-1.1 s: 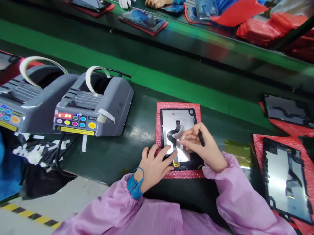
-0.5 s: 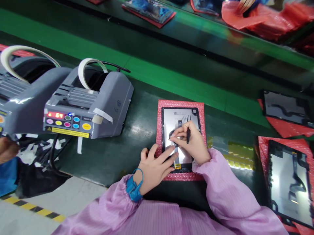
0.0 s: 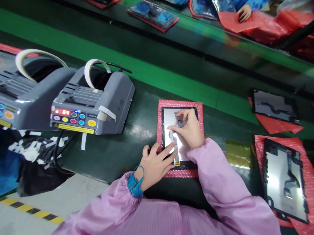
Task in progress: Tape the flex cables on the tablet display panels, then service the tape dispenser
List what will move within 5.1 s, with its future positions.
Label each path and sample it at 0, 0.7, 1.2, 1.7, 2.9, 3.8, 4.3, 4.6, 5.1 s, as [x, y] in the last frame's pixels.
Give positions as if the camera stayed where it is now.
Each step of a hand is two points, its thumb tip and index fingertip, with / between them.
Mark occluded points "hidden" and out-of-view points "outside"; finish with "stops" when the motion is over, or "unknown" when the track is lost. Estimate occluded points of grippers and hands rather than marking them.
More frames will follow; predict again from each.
black tweezers: [184, 120] [265, 102] [264, 94] outside [210, 149] [227, 149] [231, 155] [213, 169] [201, 174]
tablet display panel: [181, 137] [175, 86] [123, 56] stops
red bubble-wrap sleeve: [180, 138] [176, 89] [126, 58] stops
tablet display panel: [276, 106] [275, 99] [249, 71] [250, 108] [180, 138] [177, 140] stops
red bubble-wrap sleeve: [275, 116] [272, 107] [248, 78] [230, 32] [177, 145] [174, 140] stops
white tape strip: [171, 134] hidden hidden hidden [165, 55] [165, 55] [165, 55] [165, 55] hidden
yellow tape piece: hidden hidden hidden hidden hidden hidden [210, 143] [183, 160] [175, 168]
left hand: [174, 163]/[177, 152] [187, 113]/[194, 103] unknown
right hand: [169, 124]/[184, 119] [256, 113]/[250, 109] [252, 93]/[249, 94] outside [195, 148]/[204, 151] [223, 142]/[222, 145] [226, 148]/[223, 151] [210, 164]/[208, 167] [192, 168]/[193, 172]

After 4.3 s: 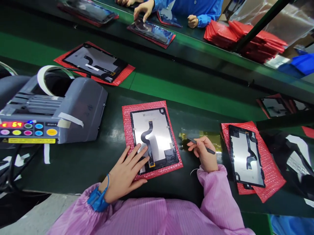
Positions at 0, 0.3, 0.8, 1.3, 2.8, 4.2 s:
black tweezers: [201, 145] [186, 160] [177, 167] [176, 165] [178, 166] [155, 136]
yellow tape piece: [184, 138] [160, 158] [154, 167] [154, 165] hidden [149, 166]
left hand: [147, 179]/[150, 158] [147, 181]/[149, 159] [147, 180]/[153, 162] [147, 180]/[154, 160] [154, 184]/[159, 165] [130, 156]/[135, 146]
right hand: [196, 140]/[195, 143] [182, 156]/[183, 160] [168, 164]/[171, 167] [169, 164]/[171, 163] [176, 161]/[177, 167] [140, 143]/[153, 141]

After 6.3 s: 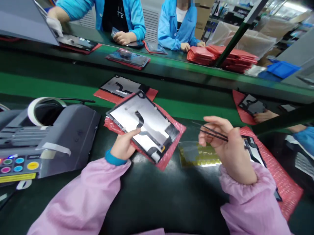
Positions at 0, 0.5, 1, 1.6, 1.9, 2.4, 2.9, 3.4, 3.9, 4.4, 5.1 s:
black tweezers: [218, 135] [204, 158] [200, 157] [178, 183] [171, 183] [181, 172] [170, 184] [170, 183] [169, 183] [196, 176] [196, 178]
tablet display panel: [143, 126] [148, 157] [152, 155] stops
red bubble-wrap sleeve: [146, 131] [148, 165] [152, 158] stops
yellow tape piece: hidden hidden [183, 153] [153, 187] [147, 185] [153, 167] [147, 184] [147, 183] [148, 183] [147, 186] [147, 186]
left hand: [144, 128]/[140, 120] [131, 145]/[111, 128] [140, 189]/[142, 174] [137, 199]/[146, 186] [138, 200]/[144, 198] [137, 197]/[140, 196] [140, 197]/[141, 197] [140, 197]/[141, 197] [139, 197]/[147, 188] [127, 201]/[134, 183] [30, 194]/[19, 195]
right hand: [234, 130]/[204, 123] [193, 152]/[198, 155] [188, 150]/[194, 156] [165, 181]/[174, 185] [156, 186]/[167, 187] [178, 166]/[186, 174] [157, 185]/[163, 190] [156, 185]/[162, 188] [155, 184]/[162, 189] [185, 167]/[192, 175] [184, 171]/[189, 180]

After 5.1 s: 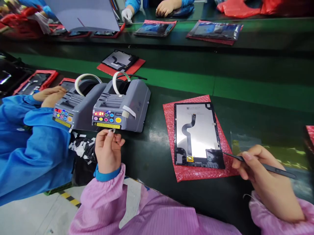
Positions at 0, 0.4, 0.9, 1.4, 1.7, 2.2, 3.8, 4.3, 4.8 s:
black tweezers: [260, 165] [253, 167] [230, 172] [234, 170] [232, 169] [264, 166] [223, 130] [216, 83] [246, 73]
tablet display panel: [198, 134] [198, 134] [198, 134] [198, 134] [198, 134] [198, 134] [198, 134] [198, 134] [200, 104]
red bubble-wrap sleeve: [197, 138] [197, 138] [197, 138] [197, 138] [197, 138] [197, 138] [197, 138] [197, 138] [198, 111]
tablet display panel: hidden hidden outside outside outside outside [219, 97] [198, 124] [195, 125]
red bubble-wrap sleeve: hidden hidden outside outside outside outside [230, 101] [203, 135] [194, 133]
white tape strip: [113, 131] [122, 138] [200, 167] [203, 174] [204, 184] [188, 152] [182, 88] [172, 100] [162, 96]
left hand: [117, 134]/[110, 133] [125, 146]/[126, 145] [200, 173]/[199, 178] [205, 181]/[212, 186] [205, 189]/[213, 195] [182, 163]/[194, 155] [214, 104]/[180, 85] [184, 116]/[174, 100] [172, 110]/[163, 96]
right hand: [242, 153]/[245, 165] [243, 161]/[233, 155] [208, 176]/[218, 176] [206, 175]/[222, 174] [211, 182]/[219, 172] [242, 165]/[253, 163] [217, 127]/[214, 122] [200, 84]/[201, 81] unknown

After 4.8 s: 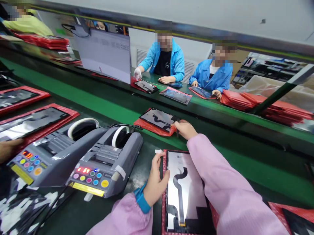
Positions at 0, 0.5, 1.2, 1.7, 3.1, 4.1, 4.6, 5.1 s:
black tweezers: [229, 163] [269, 175] [232, 234] [215, 200] [219, 184] [244, 188] [214, 181] hidden
tablet display panel: [192, 169] [198, 138] [195, 198] [195, 198] [195, 198] [193, 122] [146, 114] [146, 114]
red bubble-wrap sleeve: [195, 176] [196, 148] [194, 209] [194, 209] [194, 209] [192, 131] [149, 121] [149, 121]
tablet display panel: [186, 192] [186, 192] [186, 192] [186, 192] [186, 192] [186, 192] [187, 181] [275, 219]
red bubble-wrap sleeve: [186, 197] [186, 197] [186, 197] [186, 197] [186, 197] [186, 197] [188, 195] [264, 217]
yellow tape piece: outside outside outside outside outside [213, 148] hidden hidden
white tape strip: [158, 151] [183, 159] [197, 221] [193, 217] [183, 192] [207, 125] [199, 135] [199, 135]
left hand: [166, 170]/[160, 153] [180, 179]/[187, 167] outside [168, 220]/[180, 209] [171, 200]/[166, 188] [181, 116]/[173, 103] [188, 148]/[187, 139] [177, 149]/[174, 137]

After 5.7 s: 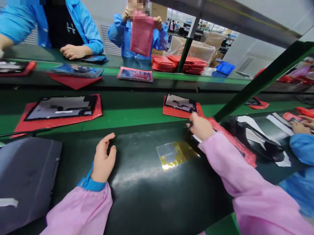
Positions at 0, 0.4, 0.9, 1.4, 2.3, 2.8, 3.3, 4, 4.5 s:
black tweezers: hidden hidden [137, 117] [170, 105] [192, 166] [182, 161] [182, 162] [171, 186] [156, 200]
tablet display panel: [210, 147] [223, 150] stops
tablet display panel: [181, 103] [176, 103] [155, 115] [157, 118] [129, 175] stops
red bubble-wrap sleeve: [182, 108] [180, 109] [128, 124] [132, 144] [128, 175] stops
yellow tape piece: hidden hidden hidden hidden hidden [166, 164] [166, 164] [149, 192] [133, 209]
left hand: [115, 145]/[114, 136] [118, 146]/[121, 142] [126, 123]/[138, 121] [131, 146]/[128, 140] [115, 214]/[104, 188] [132, 220]/[132, 192] [133, 221]/[133, 194] [128, 228]/[131, 199] [128, 227]/[132, 204]
right hand: [190, 124]/[191, 121] [171, 111]/[174, 107] [135, 119]/[140, 113] [164, 113]/[170, 105] [182, 162]/[184, 162] [169, 158]/[174, 161] [170, 160]/[176, 162] [158, 185]/[165, 190] [142, 203]/[149, 206]

